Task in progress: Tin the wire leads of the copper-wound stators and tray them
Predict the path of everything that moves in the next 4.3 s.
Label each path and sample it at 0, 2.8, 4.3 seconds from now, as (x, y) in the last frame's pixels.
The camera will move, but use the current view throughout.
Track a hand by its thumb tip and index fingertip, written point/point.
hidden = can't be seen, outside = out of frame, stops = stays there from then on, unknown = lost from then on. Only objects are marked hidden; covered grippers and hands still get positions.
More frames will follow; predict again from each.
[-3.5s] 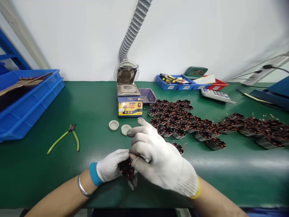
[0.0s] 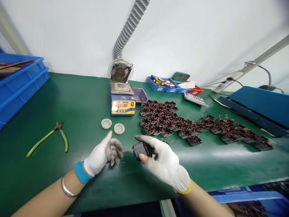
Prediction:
copper-wound stator: (142, 151) (262, 214) hidden
copper-wound stator: (166, 147) (166, 147) (119, 141)
left hand: (112, 130)/(121, 150) (132, 163)/(129, 161) (119, 136)/(123, 143)
right hand: (140, 155)/(135, 139) (241, 209)/(253, 197) (146, 165)/(139, 161)

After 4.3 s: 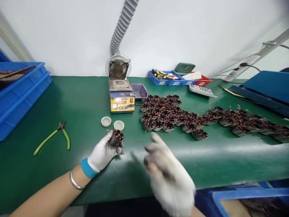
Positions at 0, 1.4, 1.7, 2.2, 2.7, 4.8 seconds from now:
copper-wound stator: (117, 138) (116, 151) (118, 155) (123, 161) (121, 157) (124, 158)
left hand: (115, 132)/(120, 139) (114, 136)/(120, 153) (120, 141)/(125, 156) (119, 136)/(126, 151) unknown
right hand: (141, 159)/(135, 156) (132, 146)/(131, 145) (131, 147)/(130, 152) (128, 149)/(125, 156) (124, 148)/(123, 155) (127, 148)/(127, 154)

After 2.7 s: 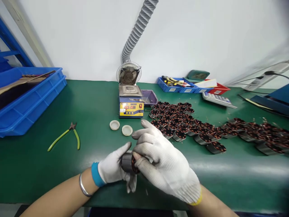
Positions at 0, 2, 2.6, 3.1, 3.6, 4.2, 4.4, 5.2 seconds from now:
copper-wound stator: (130, 163) (131, 163) (128, 157) (127, 164) (132, 165) (131, 152) (137, 154) (137, 134)
right hand: (136, 153)/(135, 160) (139, 153)/(138, 159) (135, 149)/(133, 151) (132, 153)/(131, 159) (137, 151)/(136, 156) (130, 157)/(132, 142) (134, 162)/(136, 148) (136, 139)/(138, 132)

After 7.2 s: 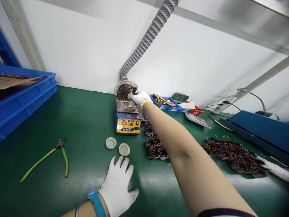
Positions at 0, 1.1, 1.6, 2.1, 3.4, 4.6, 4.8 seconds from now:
thin metal scraper: hidden hidden hidden (134, 116) (135, 101) (131, 102) (133, 101)

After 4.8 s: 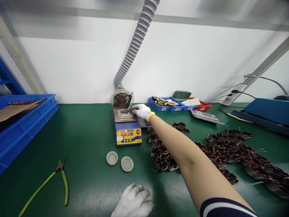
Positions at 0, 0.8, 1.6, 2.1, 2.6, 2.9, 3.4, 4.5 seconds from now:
copper-wound stator: (161, 165) (161, 165) (161, 165) (161, 165) (161, 165) (161, 165) (161, 165) (126, 208)
thin metal scraper: (129, 110) (132, 114) (127, 118) (131, 115) (145, 119) (146, 117) (132, 126) (135, 135)
left hand: (154, 210)/(149, 204) outside/(151, 205) outside/(151, 207) outside/(152, 206) outside/(150, 205) outside/(150, 203) outside/(150, 205) (124, 182)/(139, 213)
right hand: (131, 111)/(132, 110) (136, 115)/(134, 113) (128, 114)/(129, 117) (133, 114)/(133, 116) (144, 121)/(146, 118) (147, 120)/(148, 116) (139, 134)/(133, 128) outside/(141, 185)

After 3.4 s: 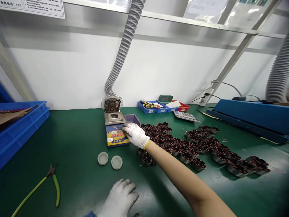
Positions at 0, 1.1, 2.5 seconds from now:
copper-wound stator: (146, 159) (116, 201) (126, 208)
thin metal scraper: (119, 127) (121, 133) (121, 133)
left hand: outside/(138, 197) (112, 175)/(125, 200) (123, 180)/(133, 198)
right hand: (127, 134)/(122, 129) (131, 209)/(126, 174) (127, 190)/(127, 198)

